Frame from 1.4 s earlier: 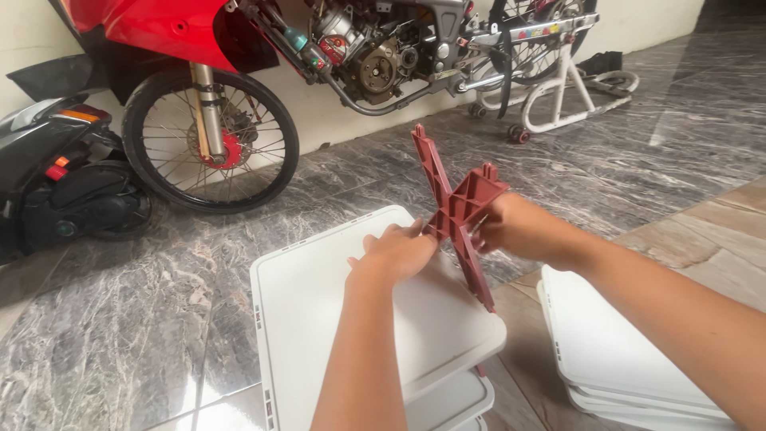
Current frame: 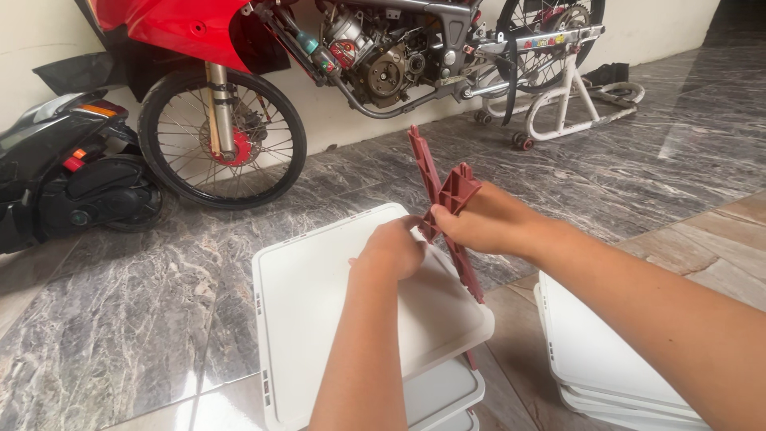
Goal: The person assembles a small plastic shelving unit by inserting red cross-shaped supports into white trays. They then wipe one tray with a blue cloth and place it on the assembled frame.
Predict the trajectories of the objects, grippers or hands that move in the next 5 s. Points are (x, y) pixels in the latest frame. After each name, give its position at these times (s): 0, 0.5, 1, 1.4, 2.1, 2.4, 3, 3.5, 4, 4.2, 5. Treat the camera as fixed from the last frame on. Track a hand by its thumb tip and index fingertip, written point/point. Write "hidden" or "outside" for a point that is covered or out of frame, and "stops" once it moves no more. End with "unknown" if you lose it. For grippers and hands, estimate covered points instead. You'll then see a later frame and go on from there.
red cross-shaped support: (440, 212) (441, 214) (441, 216) (445, 213) (442, 217) (454, 208) (446, 211) (430, 214) (440, 215) (448, 217) (450, 224)
left hand: (421, 247)/(430, 229) (400, 251)/(423, 217) (420, 239)/(425, 233) (443, 256)/(420, 226) (427, 251)/(418, 243) (440, 260)/(422, 247) (441, 266)/(424, 242) (428, 273)/(412, 243) (430, 274)/(418, 244) (438, 274)/(423, 239) (426, 273)/(422, 245)
right hand: (438, 213)/(442, 223) (434, 216)/(435, 230) (434, 220)/(436, 229) (431, 231)/(436, 240) (437, 235)/(444, 249) (447, 233)/(456, 242) (440, 201)/(451, 219) (445, 216)/(462, 237) (446, 215)/(463, 236) (447, 220)/(452, 235) (442, 235)/(456, 247)

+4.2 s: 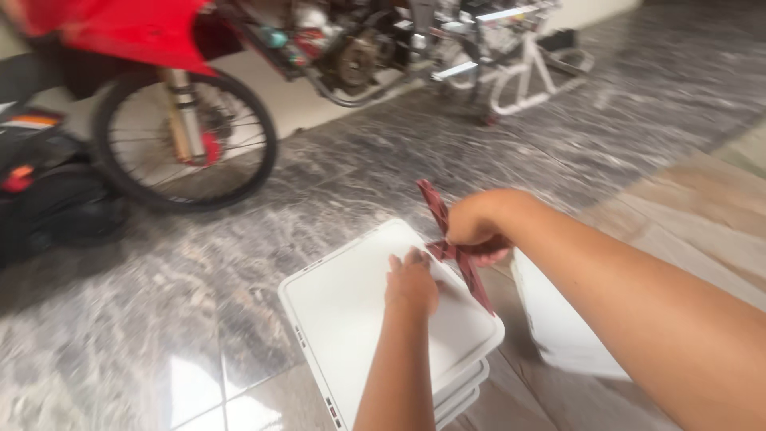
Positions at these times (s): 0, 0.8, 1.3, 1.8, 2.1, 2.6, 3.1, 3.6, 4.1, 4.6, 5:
left hand: (442, 284)/(425, 252) (433, 286)/(426, 259) (428, 284)/(425, 263) (428, 287)/(423, 268) (426, 288)/(421, 267) (428, 295)/(420, 265) (433, 299)/(423, 266) (433, 301)/(425, 268) (446, 306)/(423, 280) (482, 326)/(460, 314) (551, 360)/(519, 337)
right hand: (454, 245)/(460, 259) (449, 256)/(463, 268) (444, 248)/(453, 260) (450, 255)/(462, 267) (451, 257)/(451, 271) (469, 267)/(447, 273) (467, 267)/(464, 263) (473, 263)/(470, 264) (454, 256)/(476, 254) (522, 273)/(528, 226) (592, 327)/(578, 274)

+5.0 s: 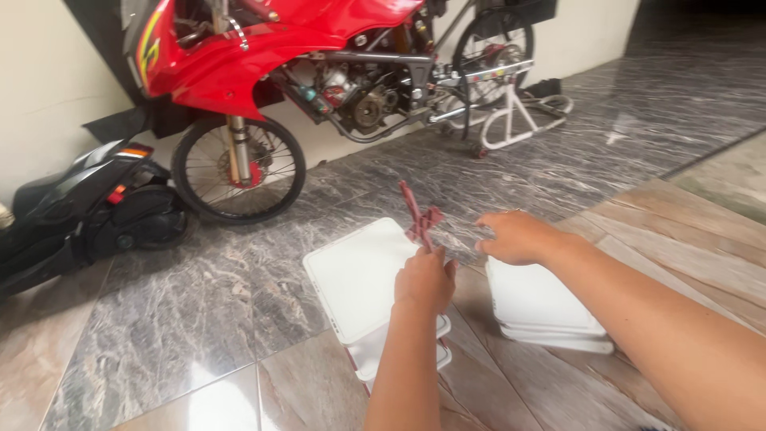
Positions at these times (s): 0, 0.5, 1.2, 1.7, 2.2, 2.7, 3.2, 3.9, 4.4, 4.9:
red cross-shaped support: hidden hidden (654, 331) (654, 331) (654, 331) (654, 331) (652, 319) (659, 320) (640, 318) (614, 317)
left hand: (454, 263)/(441, 256) (505, 270)/(496, 272) (565, 299)/(564, 281) (613, 313)/(607, 295) (634, 332)/(628, 313) (628, 336)/(624, 314) (615, 327)/(613, 308) (603, 333)/(601, 316) (595, 331)/(588, 315) (593, 327)/(584, 322)
right hand: (480, 248)/(480, 224) (529, 258)/(523, 235) (590, 272)/(586, 254) (642, 288)/(639, 274) (677, 313)/(675, 297) (677, 327)/(673, 313) (658, 334)/(665, 319) (658, 339)/(670, 307) (659, 341)/(661, 338) (635, 350)/(634, 325)

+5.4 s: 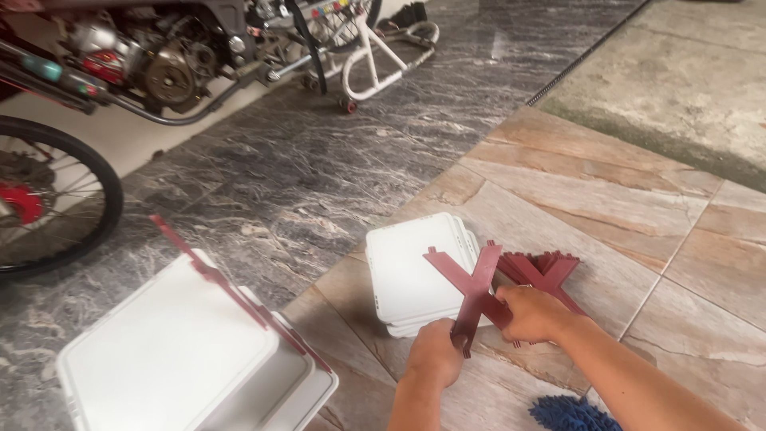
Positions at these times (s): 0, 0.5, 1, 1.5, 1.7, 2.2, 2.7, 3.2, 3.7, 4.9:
red cross-shaped support: (475, 291) (435, 286) (391, 296) (356, 321) (337, 333) (299, 356) (235, 386) (176, 396) (163, 376) (134, 351)
left hand: (462, 335)/(459, 336) (420, 353)/(413, 343) (366, 370)/(364, 354) (336, 410)/(330, 383) (314, 426)/(311, 401) outside outside outside outside outside
right hand: (510, 339)/(503, 307) (473, 335)/(465, 299) (431, 350)/(426, 316) (402, 379)/(394, 348) (381, 404)/(375, 363) (342, 427)/(329, 381) outside/(254, 418) outside/(199, 415) (177, 428)/(178, 414) (123, 427)/(133, 406)

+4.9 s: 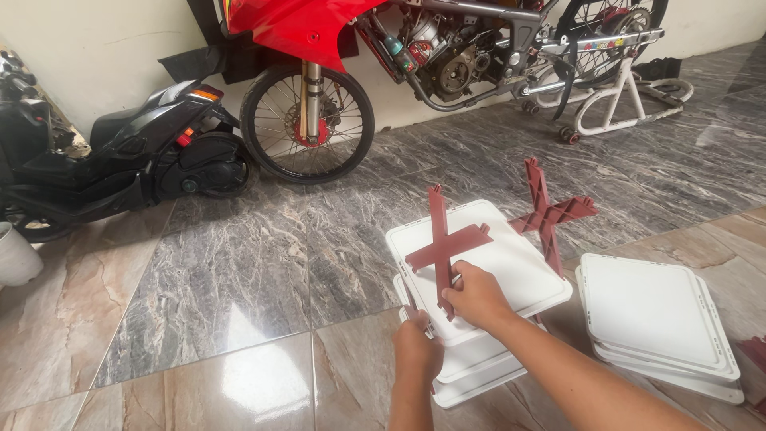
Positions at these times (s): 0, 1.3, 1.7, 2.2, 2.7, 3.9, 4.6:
red cross-shaped support: (442, 249) (428, 260) (429, 260) (423, 263) (423, 268) (429, 261) (427, 260)
left hand: (437, 338)/(426, 318) (444, 342)/(438, 327) (446, 345)/(437, 332) (444, 344)/(437, 331) (447, 346)/(440, 333) (423, 284)/(420, 272) (425, 286)/(411, 268)
right hand: (447, 292)/(449, 283) (433, 302)/(440, 300) (433, 303)/(442, 299) (424, 307)/(434, 303) (421, 314)/(434, 303) (420, 270)/(404, 263) (420, 276)/(410, 267)

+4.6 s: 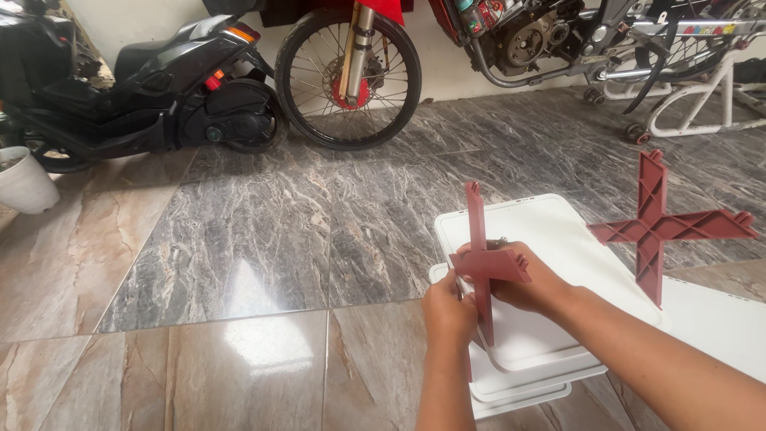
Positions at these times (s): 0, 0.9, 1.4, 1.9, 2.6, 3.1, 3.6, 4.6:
red cross-shaped support: (651, 229) (651, 229) (651, 229) (651, 229) (651, 229) (651, 229) (636, 231) (665, 236)
red cross-shaped support: (480, 265) (479, 264) (457, 252) (463, 249) (458, 252) (448, 272) (459, 264) (478, 277)
left hand: (471, 295)/(455, 270) (507, 286)/(448, 234) (475, 282)/(468, 288) (482, 276)/(472, 283) (473, 289)/(470, 291) (460, 280)/(442, 287) (466, 260)/(457, 260) (490, 273)/(471, 244)
right hand: (470, 284)/(459, 271) (505, 235)/(488, 243) (461, 271)/(478, 276) (461, 266)/(479, 274) (469, 273)/(477, 277) (499, 226)/(507, 223) (685, 224)/(681, 201) (718, 231)/(727, 187)

